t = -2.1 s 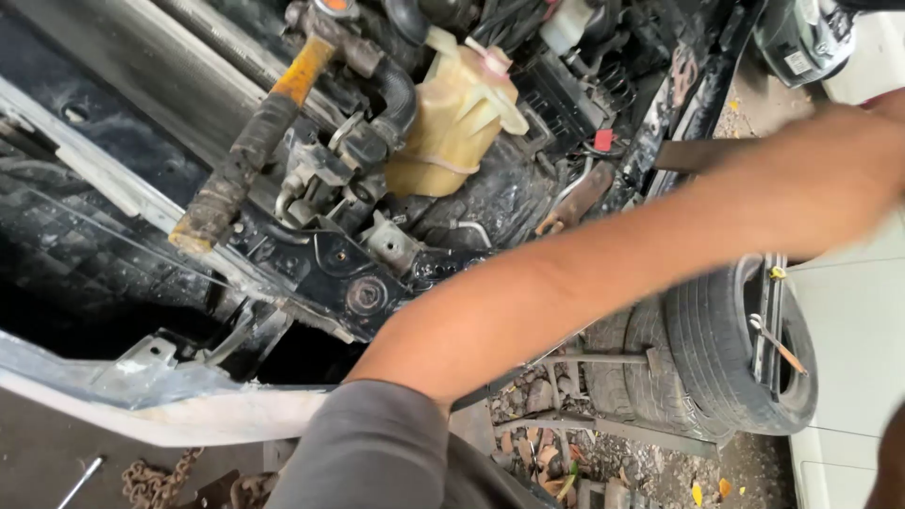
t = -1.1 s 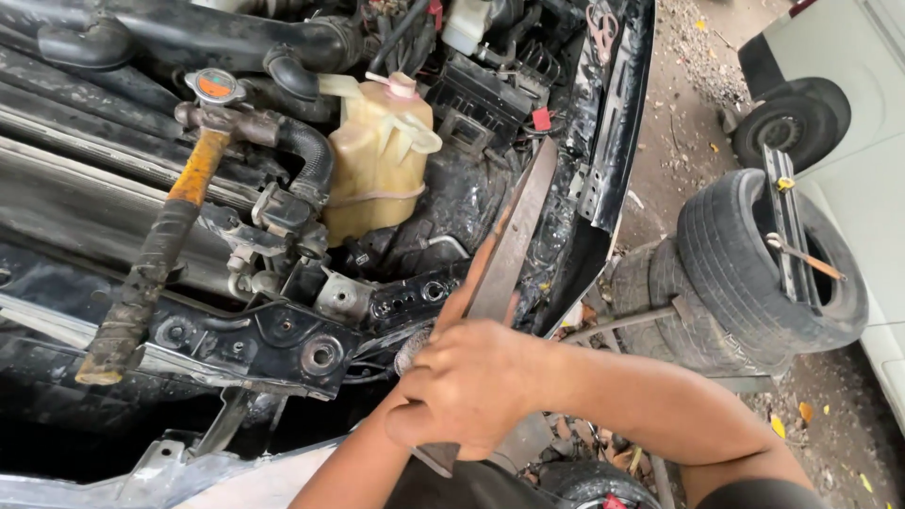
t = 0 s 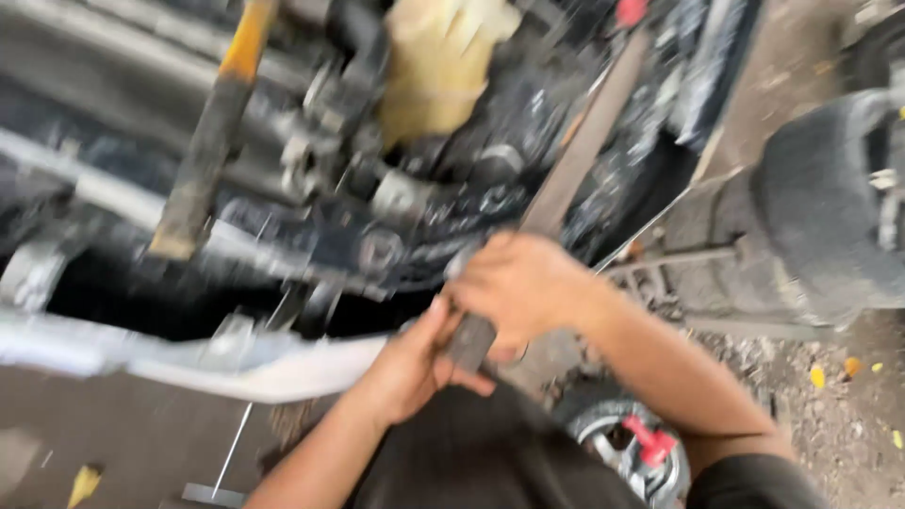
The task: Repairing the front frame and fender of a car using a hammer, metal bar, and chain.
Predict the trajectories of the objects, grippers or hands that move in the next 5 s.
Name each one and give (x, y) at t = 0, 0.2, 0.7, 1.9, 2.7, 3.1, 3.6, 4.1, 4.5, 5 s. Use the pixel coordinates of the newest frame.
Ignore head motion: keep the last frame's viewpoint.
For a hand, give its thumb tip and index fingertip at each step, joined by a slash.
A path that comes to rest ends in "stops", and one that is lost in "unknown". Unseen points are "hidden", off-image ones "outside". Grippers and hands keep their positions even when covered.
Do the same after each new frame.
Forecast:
ball-peen hammer with yellow taped handle: (238, 68) (238, 68) (238, 68) (362, 114) (469, 472) (468, 496) (461, 424) (454, 455) outside outside
long flat tapered rusty metal bar: (552, 205) (559, 191) (555, 210) (556, 227) (531, 215) (531, 196) (539, 200) stops
left hand: (450, 312)/(490, 319) (443, 297)/(497, 307) (474, 338)/(484, 308) (494, 302)/(512, 311) (498, 242)/(520, 273) (501, 219)/(518, 251) (501, 228)/(520, 253) (504, 229)/(523, 254) (510, 229)/(524, 252) (512, 228)/(522, 252)
right hand: (488, 354)/(467, 313) (500, 334)/(467, 279) (489, 323)/(493, 287) (373, 194)/(381, 101) (471, 477)/(493, 439) (465, 486)/(487, 463) (442, 444)/(469, 421) (436, 476)/(467, 449) outside/(421, 485) (444, 492)/(470, 461)

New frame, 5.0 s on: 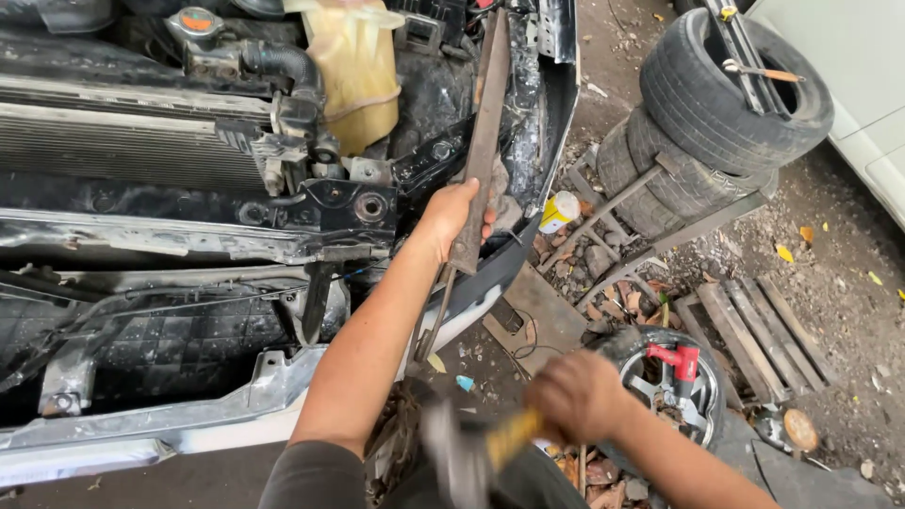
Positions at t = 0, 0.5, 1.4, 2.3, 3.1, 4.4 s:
ball-peen hammer with yellow taped handle: (520, 430) (500, 448) (507, 375) (530, 366) outside outside
left hand: (473, 179)/(490, 196) (473, 180)/(491, 198) (472, 176)/(492, 197) (494, 193)/(480, 200) (499, 231)/(451, 192) (500, 241)/(482, 204)
right hand: (525, 402)/(533, 368) (507, 412)/(518, 372) (501, 383)/(522, 352) (524, 374)/(539, 361) outside outside

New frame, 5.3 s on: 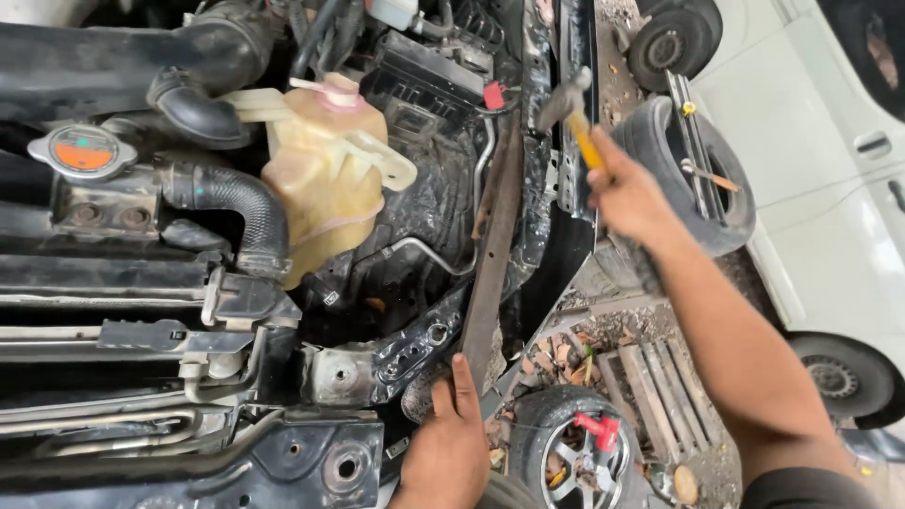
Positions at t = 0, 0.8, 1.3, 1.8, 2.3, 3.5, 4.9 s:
ball-peen hammer with yellow taped handle: (593, 156) (604, 160) (611, 134) (665, 111) (674, 117) (637, 125) (682, 116)
left hand: (483, 434)/(446, 366) (468, 440)/(442, 364) (471, 437)/(445, 359) (477, 442)/(447, 361) (476, 440)/(448, 358) (491, 415)/(479, 355) (486, 408)/(480, 351)
right hand: (588, 180)/(587, 133) (598, 169)/(606, 114) (593, 163)/(601, 114) (641, 142)/(662, 95) (639, 154)/(664, 101) (628, 175)/(643, 120) (637, 168)/(667, 115)

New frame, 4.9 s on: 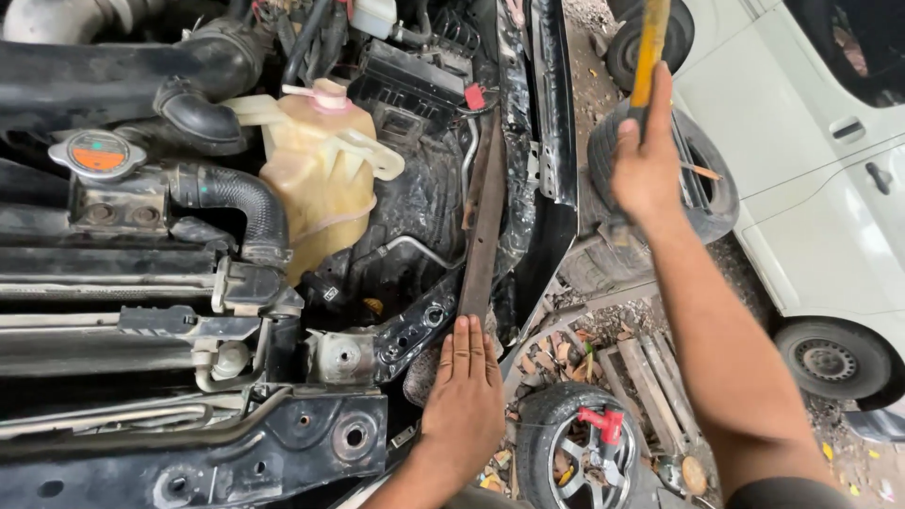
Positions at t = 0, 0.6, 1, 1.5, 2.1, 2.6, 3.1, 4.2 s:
ball-peen hammer with yellow taped handle: (642, 92) (568, 161) (560, 172) (574, 172) (633, 109) (636, 80) (591, 110) (565, 143)
right hand: (607, 145)/(628, 93) (593, 165)/(604, 114) (572, 185)/(587, 134) (589, 196)/(610, 141) (604, 161)/(628, 103) (601, 132)/(625, 79) (578, 137)/(606, 87) (594, 148)/(614, 100)

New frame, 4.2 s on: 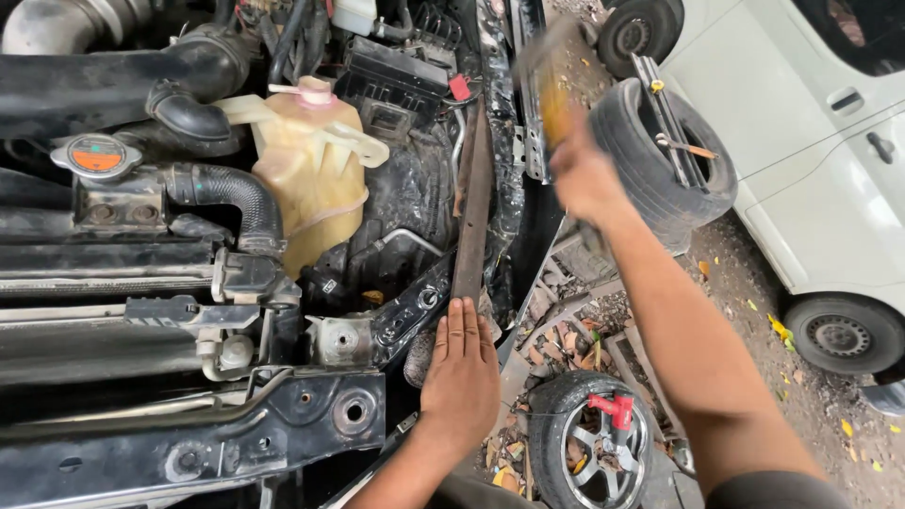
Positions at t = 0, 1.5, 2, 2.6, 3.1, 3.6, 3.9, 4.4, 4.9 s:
ball-peen hammer with yellow taped handle: (559, 130) (575, 147) (589, 123) (610, 343) (533, 487) (545, 467) (552, 455) (603, 277) (623, 164)
long flat tapered rusty metal bar: (471, 243) (473, 245) (468, 242) (487, 269) (497, 260) (475, 268) (485, 273) (504, 270) (468, 300)
left hand: (485, 368)/(475, 316) (485, 361)/(475, 314) (484, 363)/(473, 315) (496, 369)/(486, 314) (494, 323)/(453, 270) (480, 332)/(437, 295) (492, 344)/(449, 316) (514, 290)/(491, 282) (474, 302)/(459, 303)
right hand: (588, 134)/(605, 85) (569, 183)/(579, 132) (564, 167)/(584, 113) (588, 348)/(590, 336) (529, 499)/(528, 478) outside (546, 465)/(553, 465) (596, 283)/(590, 282) (620, 172)/(613, 167)

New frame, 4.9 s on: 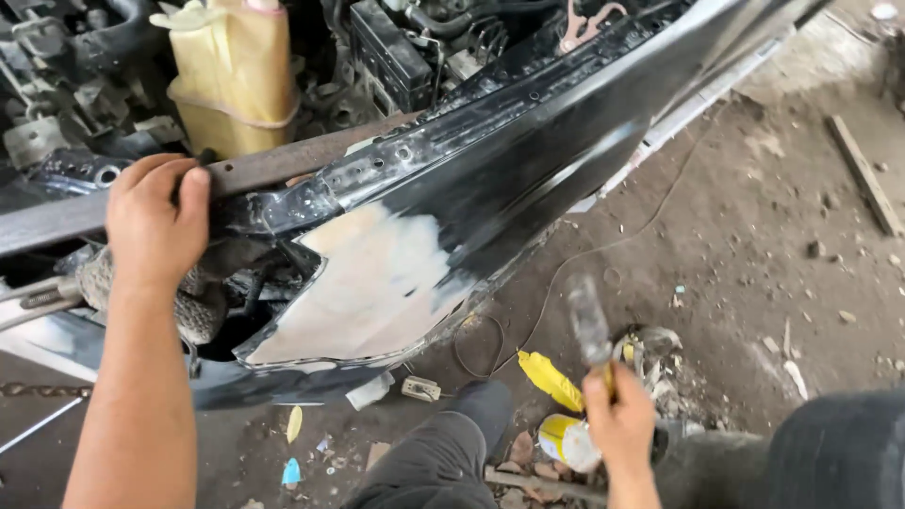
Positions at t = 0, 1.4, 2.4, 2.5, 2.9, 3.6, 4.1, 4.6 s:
ball-peen hammer with yellow taped handle: (607, 379) hidden hidden (655, 105) (581, 103) (580, 130) (582, 139) (582, 138)
long flat tapered rusty metal bar: (198, 182) hidden hidden (275, 188) (245, 206) (278, 197) (282, 182) (286, 183)

